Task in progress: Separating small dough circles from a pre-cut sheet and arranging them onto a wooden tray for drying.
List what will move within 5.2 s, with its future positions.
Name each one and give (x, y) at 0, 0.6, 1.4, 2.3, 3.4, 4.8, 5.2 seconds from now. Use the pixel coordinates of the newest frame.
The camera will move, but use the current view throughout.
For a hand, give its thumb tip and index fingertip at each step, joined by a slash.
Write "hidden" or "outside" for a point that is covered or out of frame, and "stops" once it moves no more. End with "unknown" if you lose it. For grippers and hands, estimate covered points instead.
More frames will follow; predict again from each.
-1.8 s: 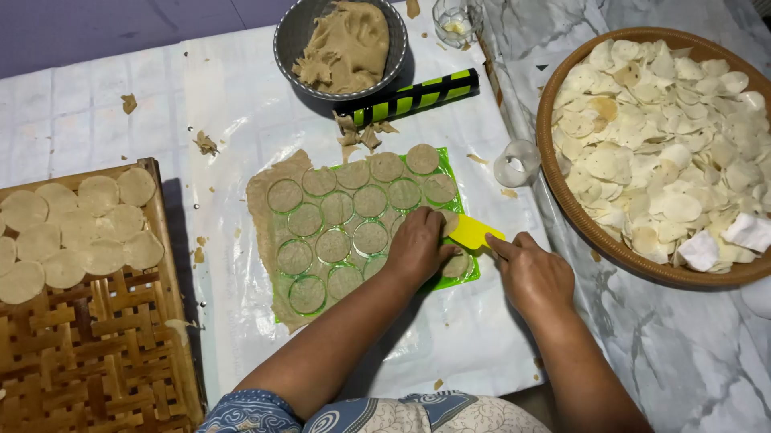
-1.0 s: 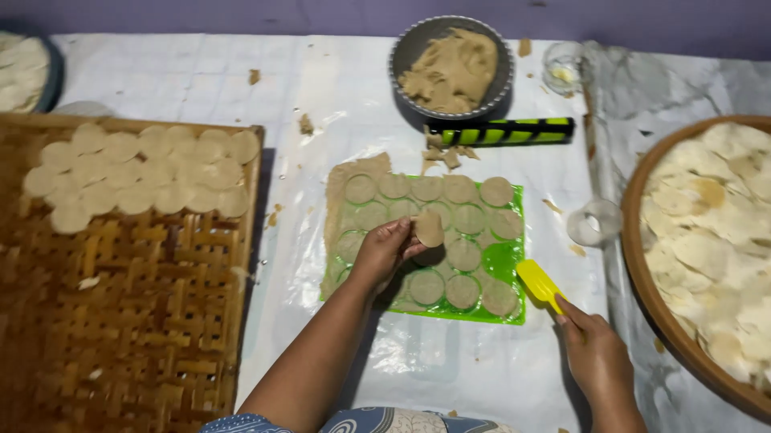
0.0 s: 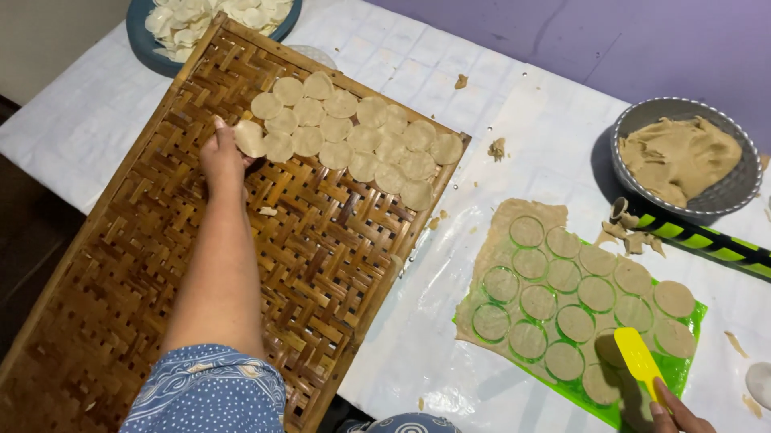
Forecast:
yellow spatula: (638, 361) (647, 359) (734, 416) (691, 378) (619, 336) (562, 330) (570, 332)
dough circle: (675, 338) (675, 338) (675, 338) (675, 338) (581, 312) (404, 231) (384, 212)
left hand: (217, 121)/(242, 132) (227, 102)/(253, 126) (412, 267)/(381, 260) (466, 288)/(462, 281) (543, 279)/(557, 276) (401, 236)/(403, 229) (374, 208)/(374, 203)
right hand: (658, 409)/(659, 386) (669, 411)/(670, 388) outside (708, 423)/(692, 396) (633, 384)/(636, 356) (584, 379)/(582, 351) (591, 382)/(590, 354)

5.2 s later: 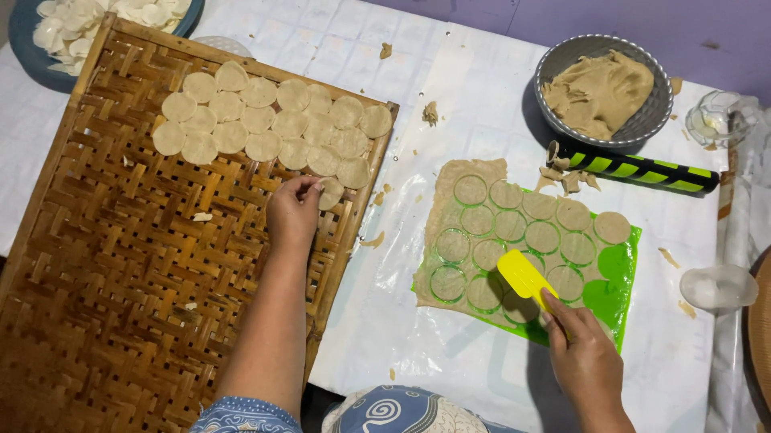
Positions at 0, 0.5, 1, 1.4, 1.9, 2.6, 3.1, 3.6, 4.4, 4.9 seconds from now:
yellow spatula: (526, 279) (574, 291) (645, 272) (637, 259) (526, 271) (514, 278) (522, 276) (611, 289) (627, 297) (616, 257)
dough circle: (612, 227) (612, 227) (612, 227) (622, 232) (497, 247) (390, 232) (299, 186) (294, 184) (314, 177) (314, 177)
left hand: (316, 190)/(316, 185) (322, 187)/(300, 158) (453, 270)/(436, 254) (447, 267)/(462, 238) (459, 233)/(479, 245) (379, 237)/(385, 229) (285, 182)/(286, 175) (279, 181)/(274, 178) (331, 196)/(331, 183) (443, 282)/(450, 270)
right hand: (550, 322)/(546, 296) (590, 336)/(593, 313) (653, 310)/(647, 289) (643, 290)/(642, 274) (551, 297)/(547, 279) (539, 327)/(531, 291) (548, 327)/(541, 294) (613, 335)/(625, 310) (639, 336)/(640, 317) (627, 289)/(630, 271)

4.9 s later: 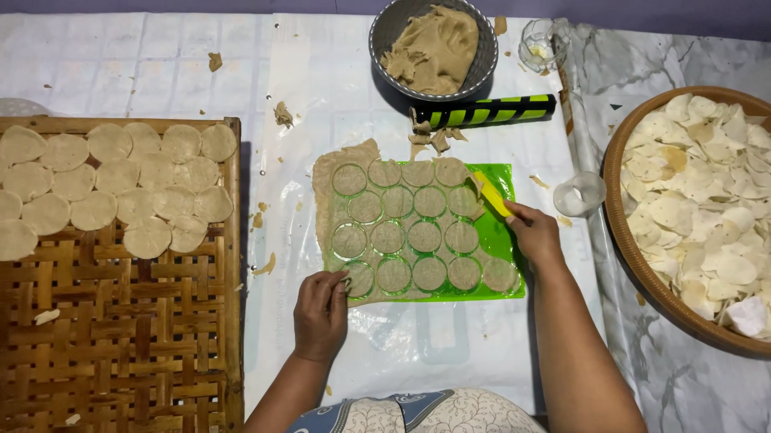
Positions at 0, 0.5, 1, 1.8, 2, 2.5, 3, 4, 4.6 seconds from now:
yellow spatula: (493, 197) (502, 233) (507, 204) (498, 191) (503, 168) (495, 174) (498, 166) (537, 264) (530, 273)
jagged dough scrap: (477, 198) (484, 221) (492, 192) (485, 178) (491, 153) stops
right hand: (510, 223)/(508, 205) (525, 255)/(517, 239) (531, 230)/(524, 215) (517, 218)/(517, 212) (518, 201)/(521, 189) (515, 209)/(506, 185) (512, 187)/(515, 205) (552, 296)/(554, 292) (547, 304)/(547, 305)

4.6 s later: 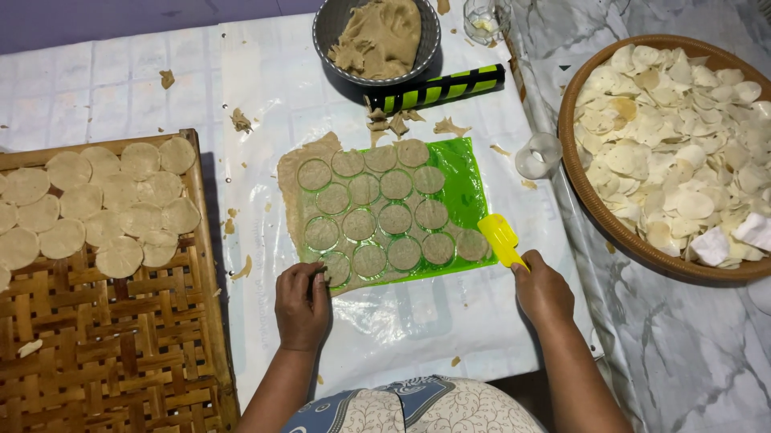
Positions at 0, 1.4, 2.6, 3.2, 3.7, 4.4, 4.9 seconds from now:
yellow spatula: (501, 241) (402, 250) (397, 250) (401, 252) (473, 200) (447, 187) (379, 237)
dough circle: (472, 245) (389, 246) (85, 260) (77, 269) stops
dough circle: (428, 179) (428, 179) (428, 179) (428, 179) (428, 179) (428, 184) (355, 239)
left hand: (319, 276)/(323, 271) (362, 259)/(369, 252) (55, 278)/(48, 269) (36, 302)/(0, 288) (196, 268)/(171, 248) (284, 277)/(271, 253) (322, 233)/(338, 219)
right hand: (520, 267)/(521, 269) (426, 282)/(425, 281) (420, 281)/(425, 273) (423, 283)/(428, 277) (485, 222)/(492, 225) (457, 210)/(461, 216) (404, 263)/(404, 268)

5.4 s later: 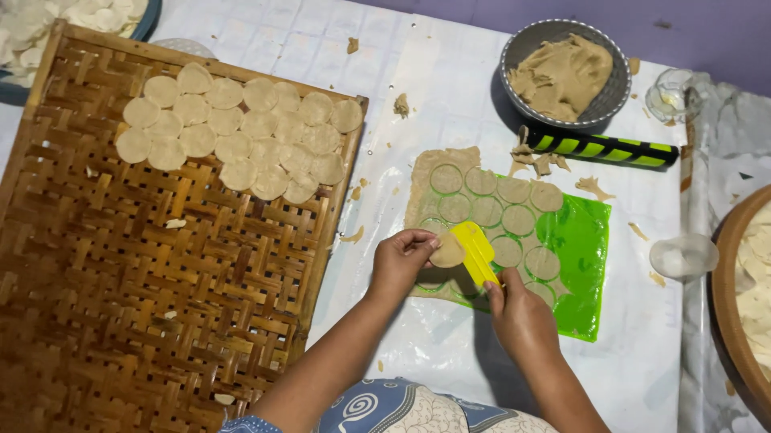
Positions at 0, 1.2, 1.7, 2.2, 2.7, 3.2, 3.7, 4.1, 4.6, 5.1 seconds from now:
yellow spatula: (477, 254) (499, 269) (502, 272) (589, 246) (573, 215) (506, 231) (451, 250) (448, 250) (463, 255) (507, 260)
dough circle: (446, 250) (204, 169) stops
dough circle: (546, 197) (546, 197) (546, 197) (546, 197) (553, 202) (486, 219) (431, 244) (398, 239) (326, 199) (326, 198)
left hand: (434, 246)/(435, 242) (185, 177)/(190, 166) (180, 169)/(183, 180) (242, 190)/(215, 150) (375, 233)/(365, 197) (434, 246)/(446, 235) (416, 250)/(424, 246) (397, 246)/(394, 235) (313, 201)/(312, 193) (302, 217)/(303, 205)
right hand: (491, 286)/(503, 286) (514, 304)/(520, 305) (516, 308)/(522, 306) (587, 273)/(593, 280) (568, 237)/(571, 245) (515, 262)/(509, 266) (466, 284)/(465, 288) (461, 282)/(471, 283) (475, 288)/(483, 291) (516, 296)/(519, 298)

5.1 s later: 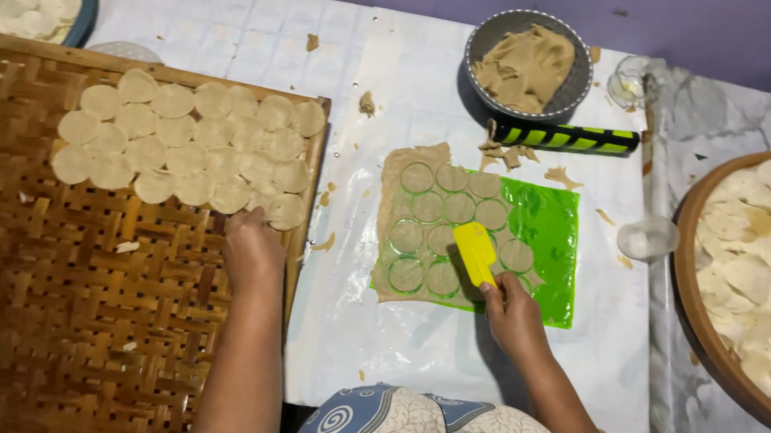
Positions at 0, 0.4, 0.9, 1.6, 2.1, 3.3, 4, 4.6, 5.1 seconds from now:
yellow spatula: (477, 254) (562, 263) (542, 261) (490, 265) (481, 257) (475, 258) (551, 251) (536, 265) (524, 274)
dough circle: (516, 255) (516, 255) (518, 254) (458, 261) (342, 245) (130, 199) stops
left hand: (263, 227)/(263, 214) (288, 225)/(272, 208) (381, 257)/(379, 238) (441, 258)/(440, 251) (335, 253)/(333, 242) (104, 198)/(107, 190) (267, 234)/(263, 217) (397, 289)/(397, 261) (395, 286)/(392, 258)
right hand: (488, 289)/(492, 291) (573, 288)/(578, 299) (554, 283)/(556, 295) (506, 295)/(508, 299) (497, 291)/(499, 287) (487, 296)/(490, 296) (561, 281)/(569, 283) (555, 288)/(555, 298) (552, 289)/(553, 301)

